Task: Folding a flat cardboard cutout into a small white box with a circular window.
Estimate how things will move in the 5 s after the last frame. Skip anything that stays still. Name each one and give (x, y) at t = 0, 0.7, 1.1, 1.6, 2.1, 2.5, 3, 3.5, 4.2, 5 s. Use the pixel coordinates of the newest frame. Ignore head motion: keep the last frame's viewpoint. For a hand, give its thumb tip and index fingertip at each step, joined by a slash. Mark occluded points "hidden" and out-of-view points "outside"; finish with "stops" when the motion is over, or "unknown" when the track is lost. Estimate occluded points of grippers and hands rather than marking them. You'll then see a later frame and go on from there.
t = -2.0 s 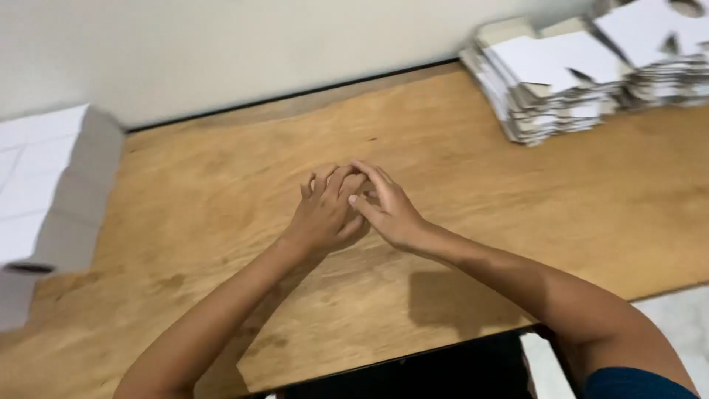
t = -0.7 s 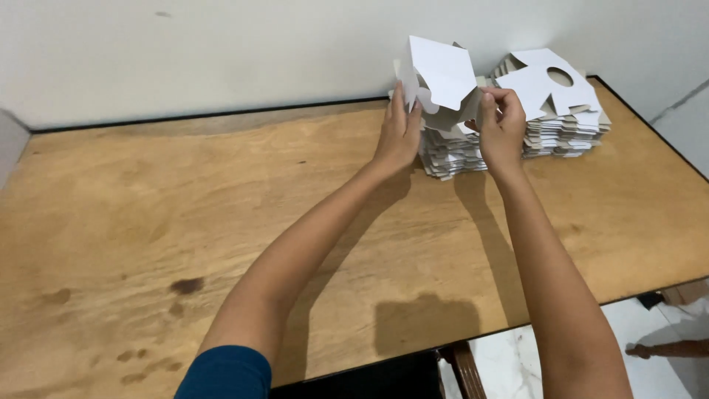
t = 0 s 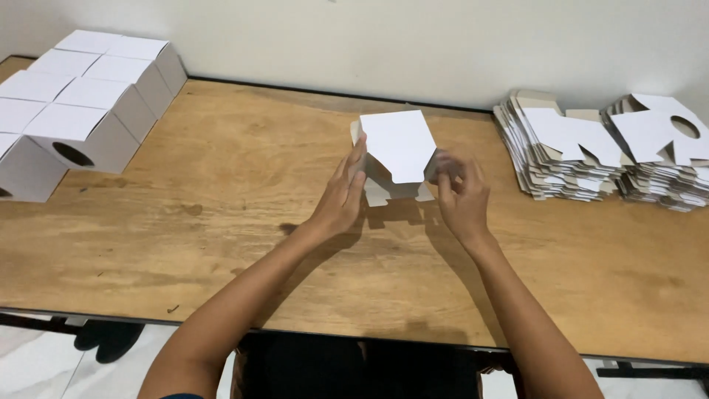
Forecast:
white cardboard box cutout with circular window: (395, 155) (384, 163) (385, 174) (373, 181) (377, 175) (379, 172) (385, 168) (385, 170) (390, 180) (392, 176)
left hand: (361, 168)/(364, 133) (374, 210)/(370, 178) (372, 209)/(350, 184) (339, 207)/(336, 208) (346, 210)/(336, 214) (347, 213)/(335, 215) (354, 215)/(344, 210) (360, 214)/(350, 209) (372, 229)/(355, 223) (369, 226)/(354, 220)
right hand: (442, 169)/(442, 156) (403, 216)/(406, 202) (401, 220)/(411, 209) (391, 222)/(392, 212) (399, 212)/(404, 203) (399, 211)/(404, 200) (411, 216)/(416, 201) (411, 208)/(412, 208) (424, 207)/(429, 219) (411, 218)/(438, 177)

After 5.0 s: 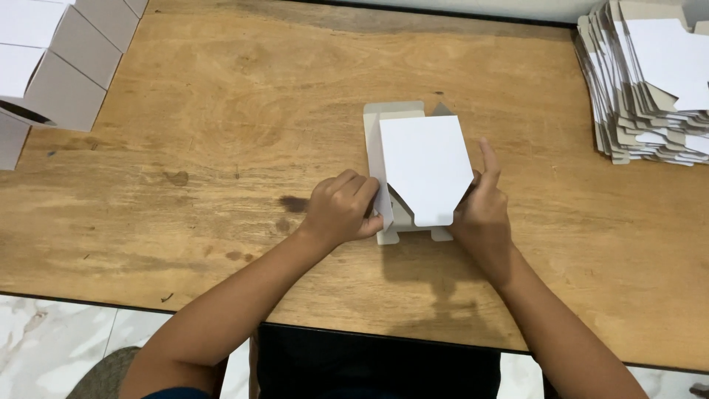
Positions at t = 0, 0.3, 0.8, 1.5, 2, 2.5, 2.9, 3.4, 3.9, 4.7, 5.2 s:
white cardboard box cutout with circular window: (421, 170) (421, 156) (420, 146) (407, 141) (408, 137) (415, 140) (414, 140) (413, 143) (411, 143) (411, 136) (405, 130)
left hand: (387, 208)/(369, 198) (377, 184)/(366, 173) (369, 178)/(372, 174) (363, 173)/(385, 174) (372, 175)/(384, 177) (380, 179)/(395, 170) (382, 183)/(400, 172) (373, 174)/(376, 183) (369, 172)/(372, 184) (388, 207)/(399, 172) (376, 166)/(391, 168)
right hand: (443, 197)/(487, 146) (454, 200)/(487, 150) (449, 182)/(454, 184) (445, 192)/(428, 182) (445, 191)/(426, 176) (446, 190)/(428, 174) (440, 195)/(417, 172) (444, 193)/(438, 187) (440, 197)/(422, 192) (431, 197)/(440, 171) (437, 176)/(437, 177)

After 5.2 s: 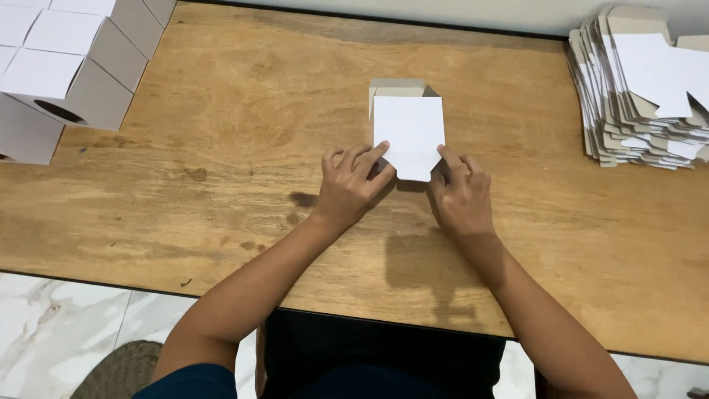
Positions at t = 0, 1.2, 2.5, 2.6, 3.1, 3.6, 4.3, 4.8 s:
white cardboard box cutout with circular window: (407, 132) (419, 134) (416, 145) (413, 147) (409, 146) (435, 166) (433, 161) (423, 165)
left hand: (380, 164)/(394, 165) (385, 168)/(394, 162) (400, 184)/(390, 177) (398, 185)/(389, 175) (394, 184)/(385, 169) (408, 210)/(409, 203) (417, 228)/(417, 196) (398, 215)/(407, 207)
right hand: (436, 175)/(436, 175) (437, 180)/(432, 178) (415, 186)/(427, 185) (413, 190)/(424, 190) (420, 188)/(425, 187) (484, 160)/(459, 148) (394, 234)/(440, 203) (431, 211)/(433, 197)

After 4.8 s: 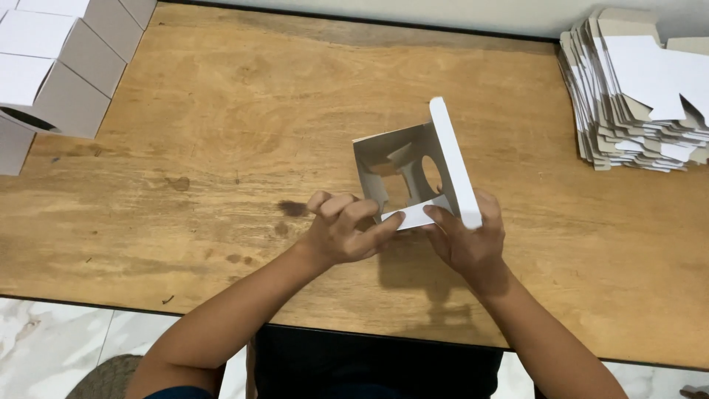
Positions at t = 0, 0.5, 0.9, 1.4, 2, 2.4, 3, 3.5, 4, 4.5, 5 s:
white cardboard box cutout with circular window: (414, 173) (409, 178) (412, 176) (419, 171) (407, 168) (411, 168) (399, 179) (407, 186) (400, 187) (404, 190) (397, 195)
left hand: (389, 226)/(399, 218) (385, 214)/(399, 213) (384, 209)/(395, 211) (393, 211)/(397, 210) (387, 211)/(373, 198) (393, 228)/(392, 224) (393, 214)/(357, 141) (375, 193)/(376, 155) (364, 184)/(368, 165) (389, 211)/(373, 160) (391, 235)/(369, 178)
right hand: (424, 221)/(425, 206) (429, 209)/(430, 206) (422, 204)/(411, 197) (418, 214)/(414, 205) (403, 225)/(416, 189) (414, 223)/(448, 182) (419, 235)/(438, 194) (414, 251)/(456, 210) (404, 242)/(432, 204) (403, 236)/(446, 205) (404, 231)/(454, 207)

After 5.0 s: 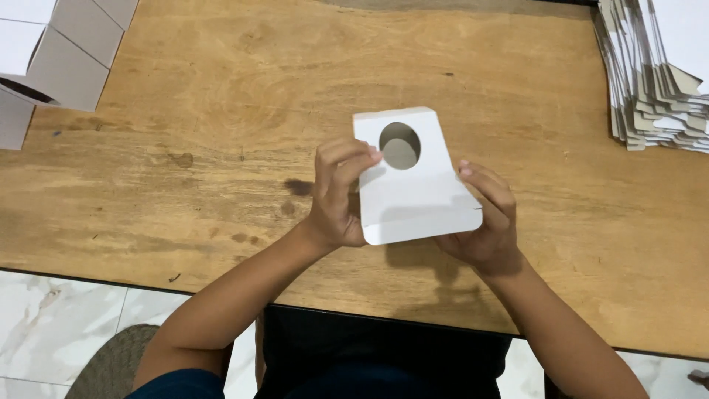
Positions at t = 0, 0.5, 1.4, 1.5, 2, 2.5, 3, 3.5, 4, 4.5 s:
white cardboard box cutout with circular window: (410, 175) (409, 175) (404, 173) (411, 168) (377, 126) (396, 159) (414, 134) (399, 139) (405, 143) (398, 146)
left hand: (402, 219)/(379, 156) (414, 231)/(418, 215) (383, 152)/(354, 135) (391, 156)/(359, 140) (344, 150)/(316, 104) (404, 202)/(350, 193) (394, 189)/(391, 140) (403, 191)/(367, 117) (402, 193)/(374, 120) (394, 181)/(359, 100)
right hand: (416, 214)/(472, 189) (457, 245)/(466, 210) (440, 219)/(437, 217) (430, 210)/(425, 211) (407, 233)/(404, 233) (434, 247)/(500, 230) (453, 197)/(481, 194) (428, 192)/(430, 184) (415, 206)/(459, 157) (424, 201)/(428, 194)

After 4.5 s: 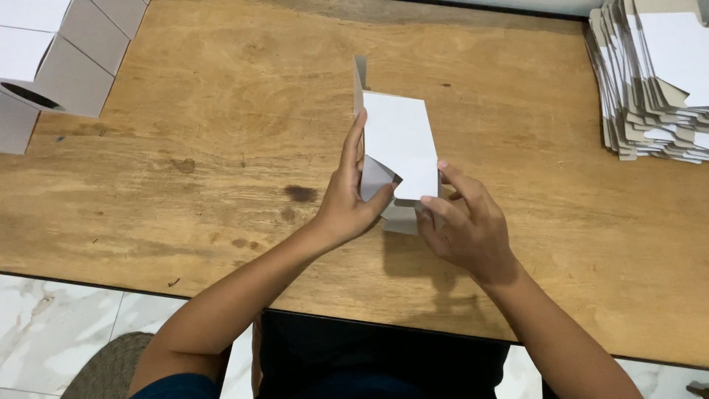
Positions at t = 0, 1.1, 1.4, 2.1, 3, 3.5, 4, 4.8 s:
white cardboard box cutout with circular window: (399, 153) (405, 155) (409, 153) (417, 179) (413, 194) (415, 191) (415, 189) (406, 185)
left hand: (395, 187)/(362, 108) (410, 203)/(366, 125) (415, 200)/(369, 131) (401, 211)/(378, 165) (403, 230)/(376, 179) (404, 231)/(378, 181) (408, 230)/(377, 179) (401, 220)/(368, 168)
right hand: (423, 207)/(428, 200) (424, 195)/(434, 193) (425, 195)/(445, 200) (440, 224)/(450, 224) (433, 225)/(446, 234) (435, 226)/(445, 232) (437, 228)/(444, 234) (429, 236)/(433, 230)

